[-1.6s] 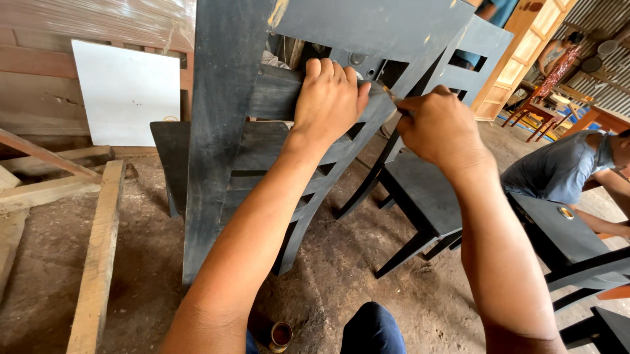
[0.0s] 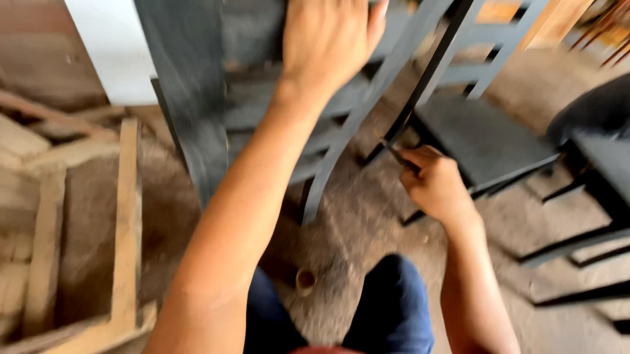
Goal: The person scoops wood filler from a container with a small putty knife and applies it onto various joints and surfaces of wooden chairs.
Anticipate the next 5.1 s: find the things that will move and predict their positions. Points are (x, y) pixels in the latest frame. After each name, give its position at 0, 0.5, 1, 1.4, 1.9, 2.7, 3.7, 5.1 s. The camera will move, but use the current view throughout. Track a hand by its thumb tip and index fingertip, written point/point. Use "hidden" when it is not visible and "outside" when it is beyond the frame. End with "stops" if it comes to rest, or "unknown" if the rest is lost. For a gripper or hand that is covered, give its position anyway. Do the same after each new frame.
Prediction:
small putty knife: (399, 156) (397, 146) (395, 137) (393, 130) (412, 56) (407, 50) (409, 48) (417, 31)
dark grey ladder-back wooden chair: hidden hidden (362, 93) (379, 76) (374, 79) (372, 73) stops
right hand: (407, 169)/(399, 151) (349, 208)/(347, 206) (315, 271)/(315, 271) (396, 149)/(396, 139) (408, 78)/(415, 59) (393, 74)/(412, 52) (398, 71)/(412, 48) (401, 58)/(421, 35)

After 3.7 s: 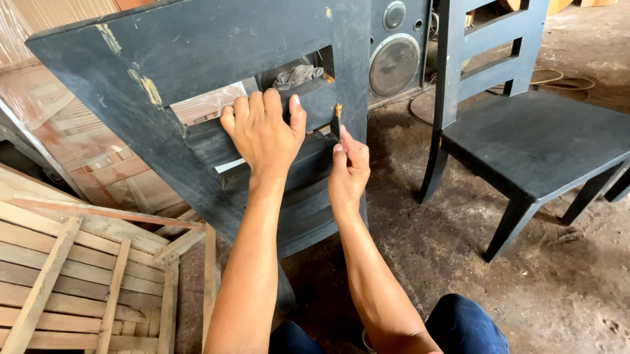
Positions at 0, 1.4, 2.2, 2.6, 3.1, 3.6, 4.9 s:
small putty knife: (338, 129) (335, 117) (334, 109) (338, 105) (336, 110) (329, 112) (333, 126)
right hand: (337, 147)/(340, 128) (333, 138)/(339, 119) (333, 130)/(337, 110) (336, 129)/(341, 109) (335, 135)/(339, 116) (333, 133)/(335, 115) (333, 146)/(338, 127)

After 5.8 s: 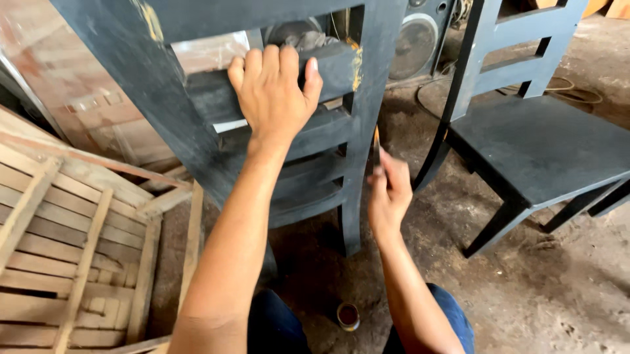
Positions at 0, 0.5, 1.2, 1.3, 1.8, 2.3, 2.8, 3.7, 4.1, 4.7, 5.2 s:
small putty knife: (376, 152) (375, 236) (355, 251) (352, 247) (280, 153) (267, 132) (406, 78) (481, 125) (518, 42) (326, 106) (310, 95)
dark grey ladder-back wooden chair: (287, 138) (308, 140) (308, 117) (304, 112) (295, 106) (293, 96) (309, 128) (329, 157) (386, 86) (375, 80) (367, 80)
left hand: (312, 61)/(292, 68) (248, 120)/(230, 97) (219, 99)/(212, 112) (217, 90)/(212, 109) (212, 73)/(206, 92) (199, 59)/(199, 78) (197, 111)/(198, 121) (205, 121)/(217, 131) (276, 42)/(278, 49) (275, 39)/(276, 59) (269, 39)/(275, 59)
right hand: (379, 170)/(378, 152) (378, 240)/(374, 231) (359, 262)/(357, 255) (355, 257)/(351, 247) (291, 167)/(283, 150) (279, 147)/(273, 134) (404, 83)/(393, 87) (476, 134)/(457, 129) (517, 48)/(499, 52) (336, 121)/(333, 103) (317, 115)/(312, 96)

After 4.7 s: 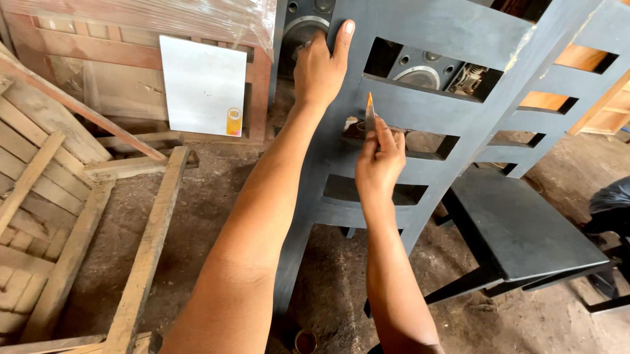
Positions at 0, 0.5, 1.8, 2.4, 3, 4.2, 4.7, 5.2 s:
small putty knife: (370, 116) (358, 99) (361, 91) (361, 85) (353, 97) (366, 97) (350, 119) (342, 127)
dark grey ladder-back wooden chair: (421, 110) (413, 107) (393, 110) (391, 109) (393, 110) (401, 111) (406, 111) (407, 110)
right hand: (374, 135)/(378, 116) (356, 122)/(360, 100) (390, 100)/(363, 87) (388, 100)/(366, 91) (375, 107)/(355, 95) (386, 124)/(368, 105) (365, 142)/(354, 122) (363, 147)/(349, 127)

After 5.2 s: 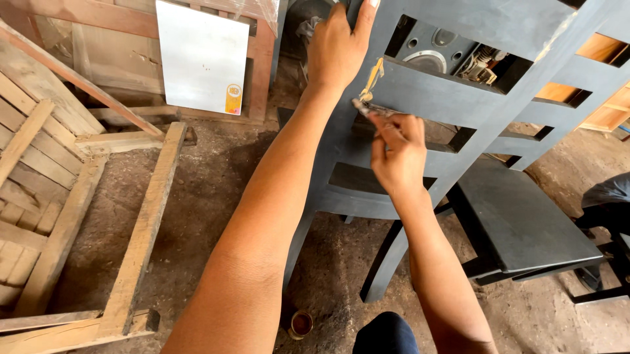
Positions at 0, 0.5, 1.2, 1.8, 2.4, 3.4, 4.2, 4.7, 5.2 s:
small putty knife: (366, 111) (371, 113) (381, 88) (355, 167) (340, 155) (352, 154) (350, 148) (358, 143) (356, 138)
dark grey ladder-back wooden chair: (435, 96) (436, 96) (436, 96) (437, 80) stops
left hand: (373, 3)/(354, 19) (374, 4)/(351, 26) (370, 5)/(350, 22) (354, 38)/(337, 45) (350, 38)/(335, 42) (350, 38)/(335, 51) stops
right hand: (386, 133)/(374, 111) (384, 138)/(376, 115) (396, 117)/(390, 90) (361, 186)/(359, 168) (335, 174)/(344, 156) (375, 167)/(361, 149) (370, 166)/(358, 146) (372, 166)/(362, 147) (369, 162)/(358, 143)

